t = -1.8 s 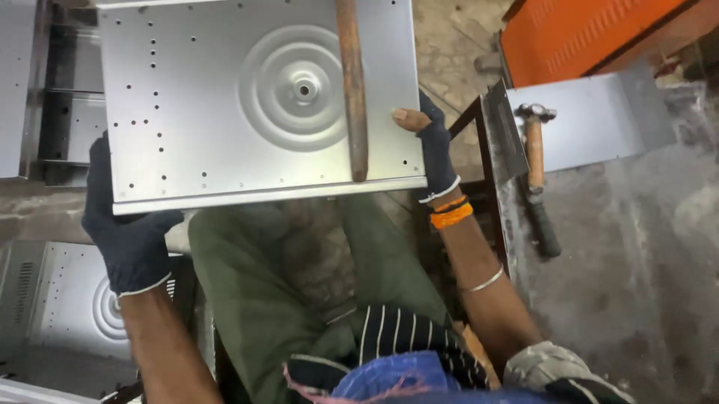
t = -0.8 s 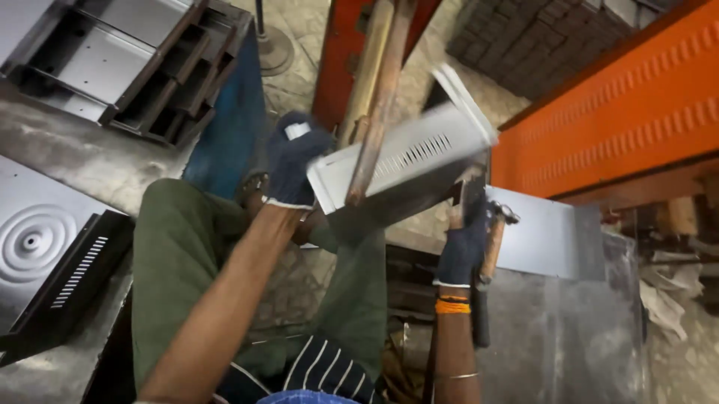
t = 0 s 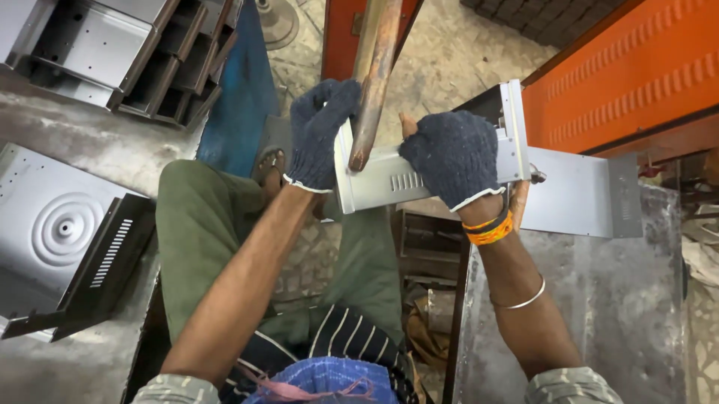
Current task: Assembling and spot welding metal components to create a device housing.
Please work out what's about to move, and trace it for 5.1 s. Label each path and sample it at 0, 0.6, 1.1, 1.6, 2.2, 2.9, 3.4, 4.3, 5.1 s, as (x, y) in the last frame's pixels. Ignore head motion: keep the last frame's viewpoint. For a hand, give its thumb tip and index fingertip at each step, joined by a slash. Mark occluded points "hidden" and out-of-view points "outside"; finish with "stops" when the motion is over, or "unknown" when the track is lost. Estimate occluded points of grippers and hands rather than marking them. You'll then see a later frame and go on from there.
silver metal housing with vents: (433, 163) (436, 151) (446, 156) (451, 214) (299, 182) (296, 127) (308, 117) (322, 108) (327, 114)
left hand: (354, 92)/(354, 114) (356, 66)/(357, 99) (354, 82)/(359, 104) (265, 168)/(277, 152) (322, 143)/(300, 176) (333, 82)/(304, 90) (346, 76)/(320, 81) (362, 59)/(341, 56) (358, 71)/(337, 72)
right hand: (403, 127)/(428, 150) (409, 115)/(428, 139) (411, 115)/(435, 139) (441, 175)/(442, 210) (478, 197)/(454, 161) (410, 110)/(395, 135) (423, 119)/(401, 137) (439, 105)/(414, 122) (429, 129)/(406, 143)

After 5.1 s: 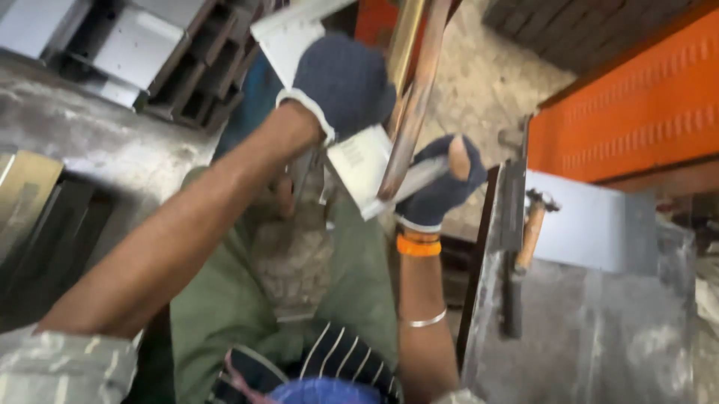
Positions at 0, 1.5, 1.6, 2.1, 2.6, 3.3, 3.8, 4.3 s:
silver metal housing with vents: (348, 123) (415, 251) (427, 255) (453, 269) (443, 265) (434, 265) (425, 263) (419, 262)
wooden-handled ball-peen hammer: (532, 228) (532, 228) (532, 228) (532, 228) (514, 196) (545, 304) (585, 301) (539, 267)
left hand: (384, 82)/(362, 81) (441, 226)/(399, 235) (452, 229)/(411, 240) (471, 234)/(425, 233) (469, 273)/(418, 250) (460, 263)/(410, 257) (460, 267)/(408, 258) (458, 273)/(405, 266)
right hand: (455, 148)/(429, 160) (544, 206)/(483, 228) (563, 215)/(495, 224) (592, 213)/(525, 210) (507, 203)/(520, 213) (555, 308)/(544, 283) (580, 305)/(579, 273) (541, 258)/(534, 246)

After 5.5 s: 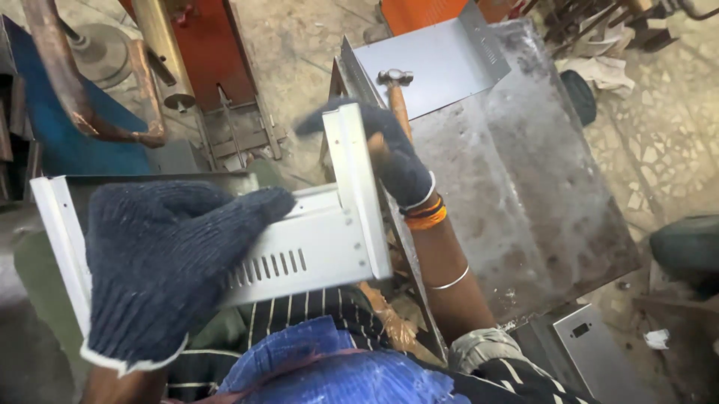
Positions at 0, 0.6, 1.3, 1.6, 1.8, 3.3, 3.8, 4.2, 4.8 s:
silver metal housing with vents: (219, 230) (457, 173) (554, 120) (551, 146) stops
flat file with black handle: (397, 165) (397, 165) (397, 165) (432, 101) (430, 100) outside outside (328, 96) (366, 106)
left hand: (275, 189)/(254, 205) (450, 173)/(444, 159) (426, 129)/(423, 138) (402, 141)/(401, 149) (373, 133)/(375, 148) (23, 17)/(70, 13) outside (115, 131)/(129, 134) (199, 164)/(215, 158)
right hand: (378, 146)/(314, 121) (613, 113)/(567, 156) (488, 104)/(513, 94) (423, 147)/(434, 138) (443, 135)/(429, 147) (129, 205)/(127, 212) (145, 162)/(129, 167) (354, 138)/(353, 132) (393, 130)/(397, 125)

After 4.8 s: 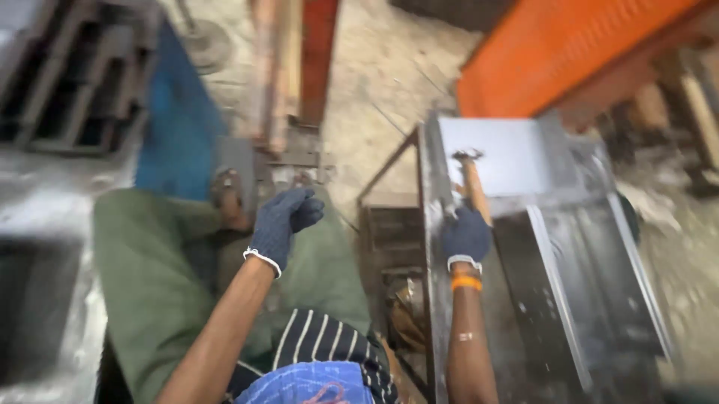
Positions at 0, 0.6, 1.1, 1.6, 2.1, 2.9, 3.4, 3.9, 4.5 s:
flat file with black handle: (445, 196) (433, 214) stops
metal panel with embossed rings: hidden outside outside outside (448, 159) (224, 88) (274, 76) (294, 95) (283, 107)
left hand: (296, 193)/(308, 192) outside outside outside (281, 241)/(271, 210) (240, 192)/(238, 177) (263, 193)/(262, 173) (75, 79)/outside (49, 73)/outside
right hand: (450, 216)/(454, 213) (198, 273)/(194, 255) (117, 288)/(105, 269) (146, 253)/(125, 235) (331, 205)/(329, 182) (302, 189)/(285, 182) (271, 187)/(280, 157) (270, 201)/(288, 177) (282, 211)/(292, 188)

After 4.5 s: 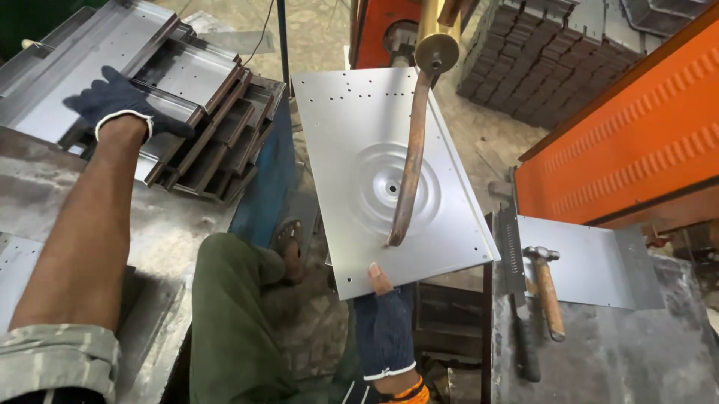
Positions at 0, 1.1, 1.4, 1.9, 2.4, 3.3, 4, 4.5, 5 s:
metal panel with embossed rings: (388, 180) (361, 158) (372, 151) (374, 154) (381, 154) (386, 151) (414, 133) (435, 133) (443, 139)
narrow flanged metal side panel: (90, 70) (233, 213) (288, 198) (292, 175) (307, 169) (320, 164) (344, 144) (358, 143) (370, 145)
left hand: (185, 126)/(102, 69) (209, 194)/(239, 182) (277, 214)/(296, 209) (289, 200)/(306, 200) (298, 191)/(319, 182) (335, 197)/(327, 159) (354, 169)/(352, 137) (361, 155)/(362, 124) (380, 168)/(369, 130)
right hand: (376, 273)/(382, 251) (359, 250)/(370, 232) (371, 257)/(373, 241) (375, 250)/(377, 237) (376, 247)/(369, 234) (485, 239)/(472, 228) (478, 211)/(474, 197) (488, 235)/(483, 226) (509, 208)/(499, 203)

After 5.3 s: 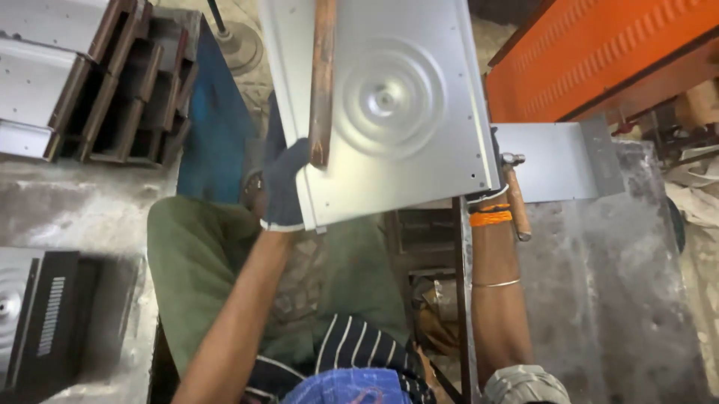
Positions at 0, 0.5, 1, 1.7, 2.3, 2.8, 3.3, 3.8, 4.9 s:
metal panel with embossed rings: (380, 90) (339, 126) (327, 128) (398, 113) (424, 119) (433, 114) (441, 129) (397, 107) (313, 96)
narrow flanged metal side panel: (285, 112) (268, 183) (285, 208) (387, 207) (406, 214) (418, 205) (428, 219) (381, 203) (293, 192)
left hand: (318, 144)/(286, 97) (333, 225)/(284, 188) (175, 127)/(115, 96) (259, 140)/(250, 114) (287, 157)/(284, 140) (344, 215)/(290, 123) (352, 214)/(310, 147) (302, 200)/(290, 170) (215, 188)/(153, 122)
right hand: (504, 137)/(489, 136) (462, 209)/(438, 180) (433, 197)/(422, 175) (513, 146)/(496, 145) (532, 158)/(516, 136) (536, 150)/(520, 127) (546, 155)/(528, 134) (519, 146)/(497, 134) (427, 134)/(410, 111)

